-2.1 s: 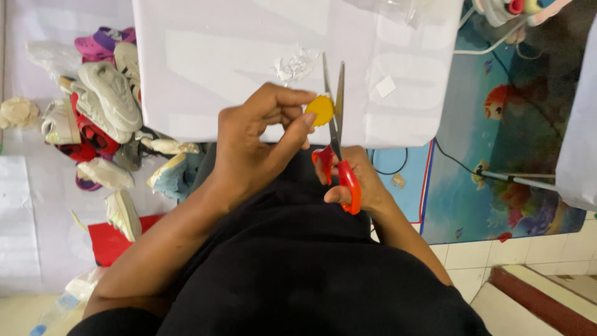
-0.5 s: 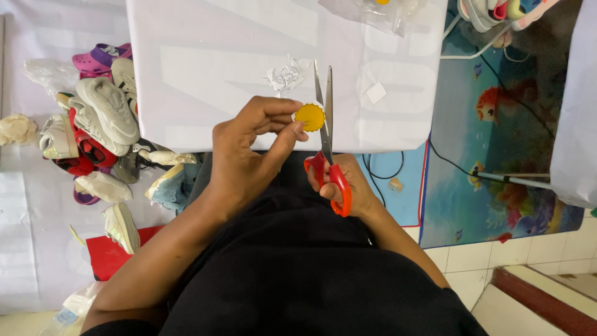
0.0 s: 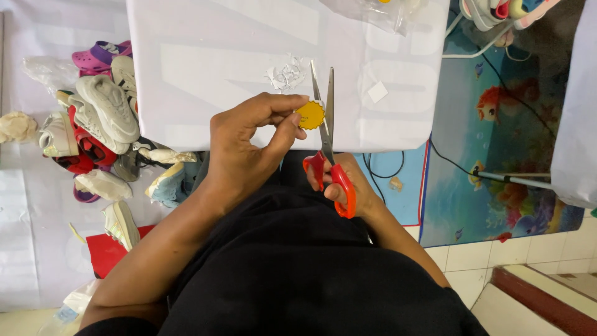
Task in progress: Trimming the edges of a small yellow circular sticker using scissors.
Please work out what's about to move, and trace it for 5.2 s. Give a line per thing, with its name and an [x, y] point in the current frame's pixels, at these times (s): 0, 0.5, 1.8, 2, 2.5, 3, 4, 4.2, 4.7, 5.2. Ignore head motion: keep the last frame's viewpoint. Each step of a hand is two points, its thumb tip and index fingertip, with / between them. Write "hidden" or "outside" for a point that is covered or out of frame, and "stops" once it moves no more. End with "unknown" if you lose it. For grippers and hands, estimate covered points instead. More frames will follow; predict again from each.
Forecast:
left hand: [292, 116]/[304, 102] [296, 119]/[305, 102] [292, 116]/[306, 104] [292, 117]/[307, 103] [296, 122]/[305, 103] [304, 127]/[306, 108] [305, 127]/[305, 109] [297, 121]/[304, 104] stops
right hand: [327, 190]/[321, 192] [329, 191]/[330, 185] [321, 202]/[324, 192] [320, 202]/[323, 190] [318, 194]/[324, 191] [319, 194]/[320, 192] [320, 191]/[317, 192] [322, 194]/[324, 191] [330, 192]/[332, 186] [329, 189]/[329, 189]

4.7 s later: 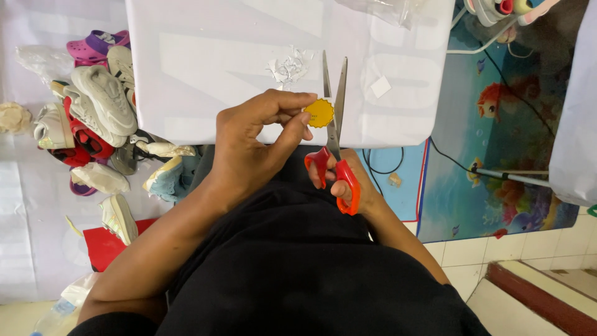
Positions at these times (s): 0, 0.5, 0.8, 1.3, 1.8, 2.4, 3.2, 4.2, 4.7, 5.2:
yellow scalloped round sticker: [319, 113] [317, 112] [319, 112] [315, 111] [314, 111] [314, 111] [314, 111] [313, 113] [312, 112] [317, 101]
left hand: [305, 116]/[314, 100] [303, 114]/[312, 98] [304, 116]/[311, 101] [296, 112]/[311, 96] [297, 106]/[315, 96] [298, 107]/[314, 94] [301, 108]/[305, 100] [301, 107]/[307, 100] [300, 106]/[306, 97] [314, 119]/[313, 85]
right hand: [335, 189]/[335, 182] [334, 186]/[332, 185] [334, 184]/[333, 182] [333, 185]/[323, 184] [333, 188]/[339, 186] [333, 186]/[320, 186] [337, 187]/[321, 186] [333, 195]/[341, 179] stops

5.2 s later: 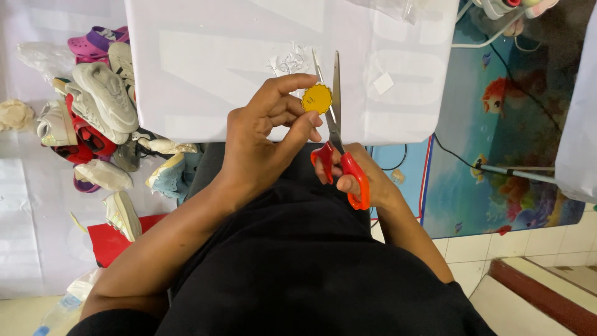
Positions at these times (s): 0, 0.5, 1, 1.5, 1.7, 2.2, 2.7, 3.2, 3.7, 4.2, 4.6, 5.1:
yellow scalloped round sticker: [317, 99] [320, 102] [321, 104] [322, 106] stops
left hand: [315, 118]/[314, 83] [317, 119]/[317, 84] [320, 121]/[317, 85] [322, 125]/[315, 89] [323, 124]/[315, 92] [322, 122]/[318, 94] [321, 122]/[320, 91] [321, 123]/[317, 89] [324, 124]/[315, 94] [327, 126]/[314, 98] stops
right hand: [340, 184]/[343, 178] [352, 184]/[329, 185] [344, 187]/[346, 177] [339, 191]/[340, 176] [340, 189]/[335, 180] [349, 190]/[333, 184] [345, 191]/[339, 183] [341, 186]/[344, 179] [340, 182]/[341, 178] [335, 183]/[323, 180] [333, 182]/[322, 180] [328, 179]/[322, 181]

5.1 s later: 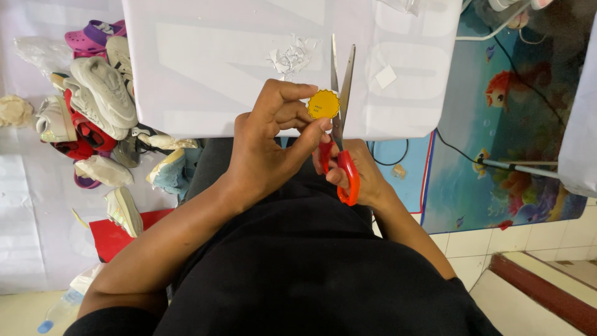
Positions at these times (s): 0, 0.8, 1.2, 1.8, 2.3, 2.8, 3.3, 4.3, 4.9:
left hand: [328, 124]/[314, 95] [313, 110]/[313, 82] [315, 110]/[317, 80] [317, 109]/[317, 77] [315, 111]/[315, 77] [321, 118]/[313, 89] [326, 121]/[313, 94] [305, 105]/[317, 77] [309, 108]/[318, 75]
right hand: [330, 175]/[323, 177] [348, 176]/[323, 178] [342, 175]/[340, 176] [340, 174]/[342, 174] [329, 174]/[339, 173] [328, 172]/[334, 176] [328, 175]/[321, 176] [337, 174]/[332, 179] [335, 176]/[341, 173]

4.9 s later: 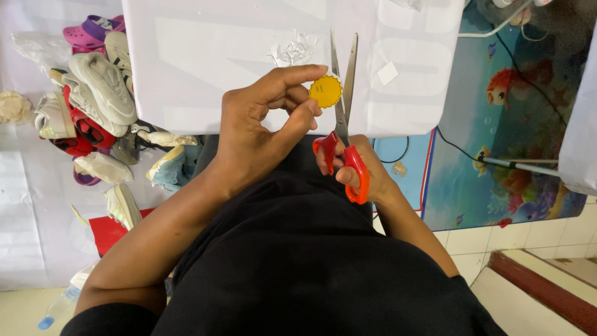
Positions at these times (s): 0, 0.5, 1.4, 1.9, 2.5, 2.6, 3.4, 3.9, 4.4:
left hand: [311, 104]/[321, 71] [304, 103]/[323, 72] [303, 104]/[323, 70] [313, 107]/[321, 75] [321, 113]/[322, 81] [320, 112]/[321, 82] [311, 99]/[314, 79] [309, 99]/[315, 76] [306, 102]/[313, 83]
right hand: [338, 174]/[343, 170] [339, 177]/[343, 170] [338, 174]/[343, 174] [332, 171]/[336, 174] [333, 170]/[325, 175] [332, 170]/[324, 174] [344, 170]/[339, 174] [340, 172]/[341, 173] [332, 175]/[339, 168]

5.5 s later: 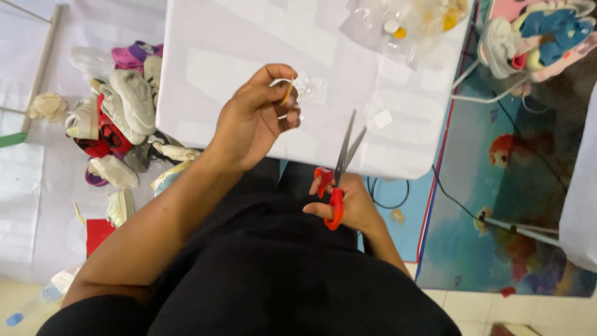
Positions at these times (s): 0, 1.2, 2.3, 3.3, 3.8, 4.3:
yellow scalloped round sticker: [287, 93] [386, 100] [392, 107] [409, 139] [415, 146] [414, 147]
red-handled scissors: [338, 176] [397, 191] [395, 197] [405, 184] stops
left hand: [283, 91]/[290, 78] [380, 104]/[385, 73] [387, 112]/[386, 93] [402, 143]/[410, 123] [410, 150]/[418, 132] [409, 152]/[419, 132]
right hand: [304, 208]/[314, 197] [391, 224]/[361, 213] [392, 230]/[377, 225] [401, 219]/[376, 213] [400, 216]/[397, 215] [402, 214]/[399, 214]

